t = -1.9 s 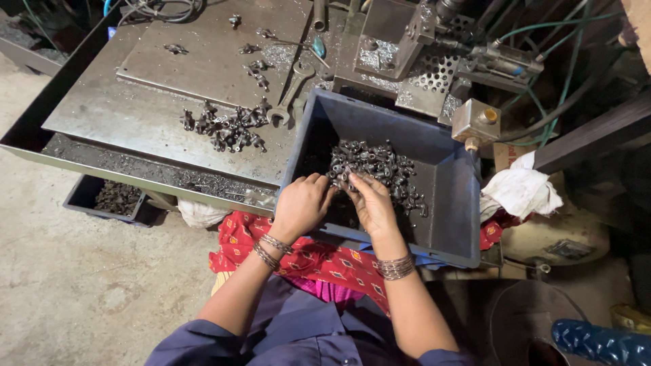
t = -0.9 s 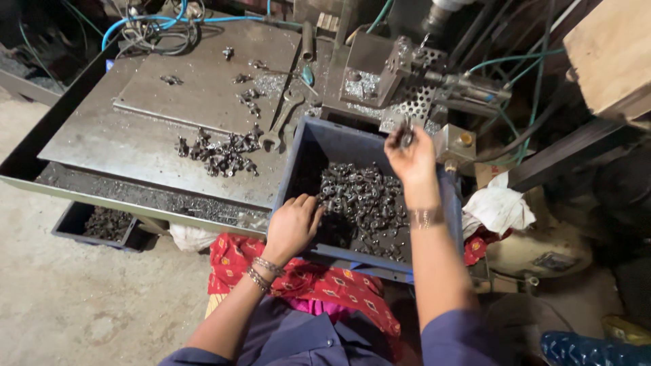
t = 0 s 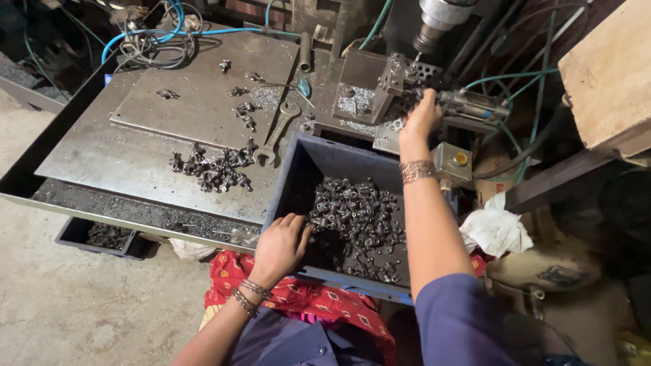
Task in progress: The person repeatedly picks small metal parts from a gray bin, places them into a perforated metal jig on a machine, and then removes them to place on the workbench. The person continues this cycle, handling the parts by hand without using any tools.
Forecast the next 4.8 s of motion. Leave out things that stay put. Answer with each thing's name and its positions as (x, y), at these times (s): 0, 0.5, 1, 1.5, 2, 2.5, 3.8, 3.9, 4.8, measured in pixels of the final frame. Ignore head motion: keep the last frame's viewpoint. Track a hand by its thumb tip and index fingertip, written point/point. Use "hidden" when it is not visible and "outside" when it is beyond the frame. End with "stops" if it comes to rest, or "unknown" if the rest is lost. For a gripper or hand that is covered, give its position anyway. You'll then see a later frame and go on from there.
small dark metal rocker part: (412, 112) (419, 114) (411, 94) stops
small dark metal rocker part: hidden hidden hidden hidden hidden (345, 246) (355, 256) (362, 256) (373, 263)
left hand: (309, 227)/(301, 225) (317, 235)/(306, 235) (316, 234)/(306, 234) (316, 241)/(304, 241) (317, 238)/(306, 238) (347, 256)/(340, 228) (301, 236)/(293, 233) (305, 239)/(297, 236) (321, 256)/(310, 253)
right hand: (428, 86)/(422, 97) (417, 121)/(416, 111) (427, 82)/(416, 89) (462, 183)/(464, 161) (469, 177)/(463, 160) (357, 233)/(344, 232) (356, 262)/(357, 241) (360, 260)/(363, 239) (372, 261)/(376, 242)

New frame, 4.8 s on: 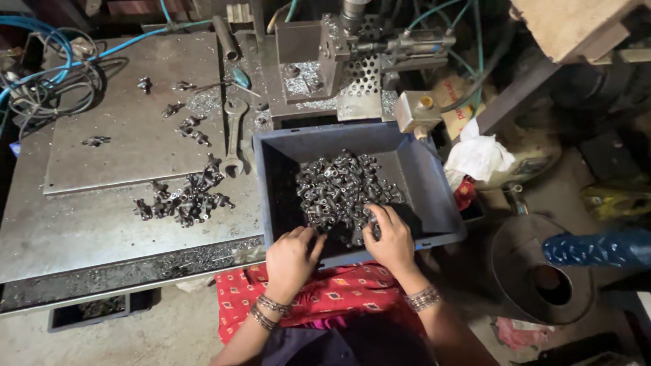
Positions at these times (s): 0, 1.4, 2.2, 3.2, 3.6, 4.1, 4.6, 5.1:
small dark metal rocker part: (372, 224) (383, 202) (350, 67) (363, 65) (356, 54) (351, 51) stops
left hand: (323, 237)/(311, 238) (311, 230)/(299, 233) (316, 232)/(304, 235) (315, 233)/(304, 237) (315, 233)/(303, 237) (315, 232)/(303, 239) (314, 232)/(302, 235) (301, 224)/(293, 208)
right hand: (370, 222)/(368, 204) (375, 207)/(372, 191) (353, 40)/(349, 45) (369, 68)/(372, 65) (363, 46)/(361, 45) (356, 44)/(351, 51) (433, 118)/(422, 100) (393, 154)/(386, 130)

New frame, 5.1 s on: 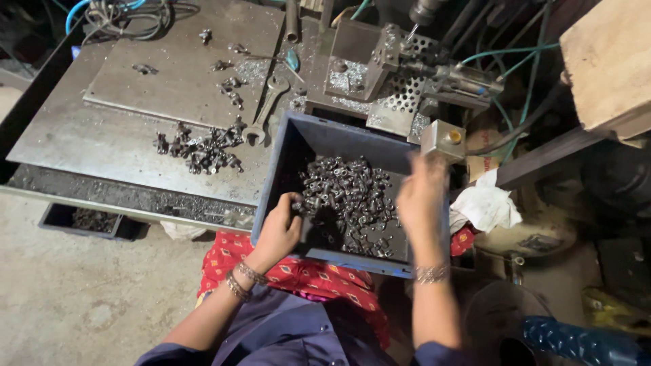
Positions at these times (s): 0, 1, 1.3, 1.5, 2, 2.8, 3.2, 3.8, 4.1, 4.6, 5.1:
small dark metal rocker part: hidden (343, 216) (343, 219) (341, 220) (341, 220) (346, 223) (345, 222) (348, 219) (355, 193) (392, 83) (403, 81)
handful of dark metal parts: (213, 161) (213, 161) (226, 162) (226, 165) (276, 185) hidden hidden hidden hidden hidden hidden
left hand: (300, 215)/(298, 197) (255, 158)/(253, 148) (234, 172)/(244, 164) (237, 165)/(239, 160) (274, 179)/(280, 179) (321, 227)/(311, 222) (319, 229)/(310, 225) (319, 225)/(309, 222) (320, 223)/(311, 220) (320, 216)/(312, 213) (322, 217)/(313, 215)
right hand: (410, 181)/(412, 156) (350, 220)/(346, 206) (347, 225)/(347, 211) (347, 225)/(348, 217) (352, 215)/(348, 211) (352, 214)/(345, 212) (350, 216)/(343, 212) (352, 213)/(346, 207) (363, 182)/(358, 177) (407, 58)/(396, 62) (425, 58)/(415, 73)

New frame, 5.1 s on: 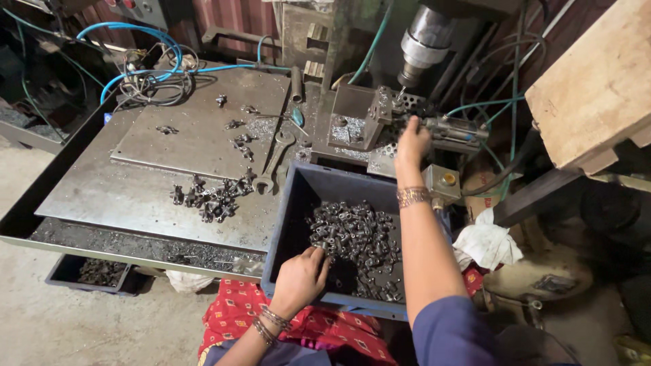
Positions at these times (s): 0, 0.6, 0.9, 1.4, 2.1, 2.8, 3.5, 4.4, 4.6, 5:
left hand: (328, 261)/(319, 259) (327, 262)/(318, 262) (327, 261)/(318, 262) (328, 266)/(319, 265) (335, 274)/(324, 267) (336, 278)/(323, 257) (330, 275)/(320, 266) stops
right hand: (415, 112)/(407, 125) (407, 131)/(411, 122) (407, 111)/(405, 116) (442, 182)/(450, 164) (373, 236)/(376, 223) (340, 260)/(338, 260) (342, 257)/(338, 253) (338, 262)/(333, 255) stops

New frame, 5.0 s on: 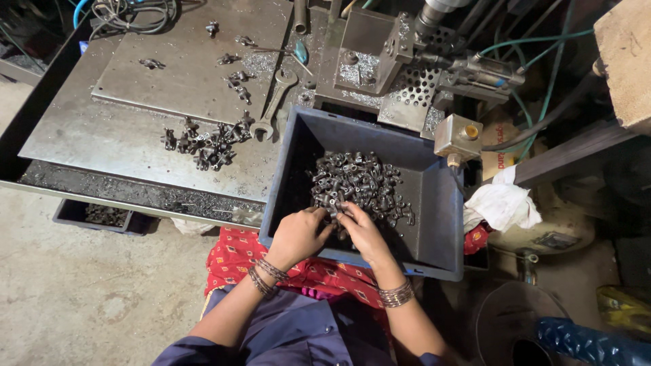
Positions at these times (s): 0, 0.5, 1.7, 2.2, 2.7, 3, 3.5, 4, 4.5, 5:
small dark metal rocker part: (336, 211) (335, 213) (412, 77) (417, 107) (425, 54) stops
small dark metal rocker part: hidden hidden hidden hidden hidden hidden hidden hidden (387, 205) (371, 211)
left hand: (332, 227)/(322, 218) (334, 226)/(322, 219) (335, 217)/(326, 220) (335, 218)/(327, 219) (334, 219)/(325, 220) (333, 221)/(325, 222) (335, 222)/(327, 222) (345, 201)/(325, 174) (263, 147)/(248, 131) (243, 160)/(225, 142)
right hand: (338, 216)/(333, 208) (335, 218)/(332, 212) (428, 50)/(417, 58) (414, 97)/(416, 99) (426, 50)/(433, 49) (431, 69)/(433, 63) (479, 153)/(472, 133) (414, 177)/(421, 152) (380, 205)/(378, 201) (367, 212)/(371, 206)

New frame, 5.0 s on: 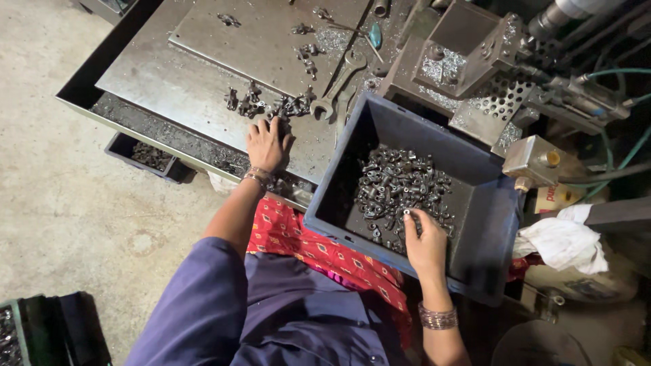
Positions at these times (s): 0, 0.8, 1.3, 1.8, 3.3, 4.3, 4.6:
small dark metal rocker part: (411, 216) (409, 216) (406, 217) (395, 227) (497, 95) (523, 80) (511, 75)
handful of dark metal parts: (273, 121) (283, 110) (313, 113) (363, 201) (371, 191) stops
left hand: (291, 135)/(278, 114) (270, 86)/(284, 92) (311, 92)/(317, 94) (351, 213)/(364, 202) (362, 198)/(371, 182) (363, 198)/(370, 190) (361, 196)/(367, 189)
right hand: (407, 216)/(411, 210) (405, 216)/(410, 211) (402, 218)/(406, 212) (392, 225)/(393, 220) (515, 63)/(504, 75) (516, 80)/(528, 69) (514, 61)/(515, 61)

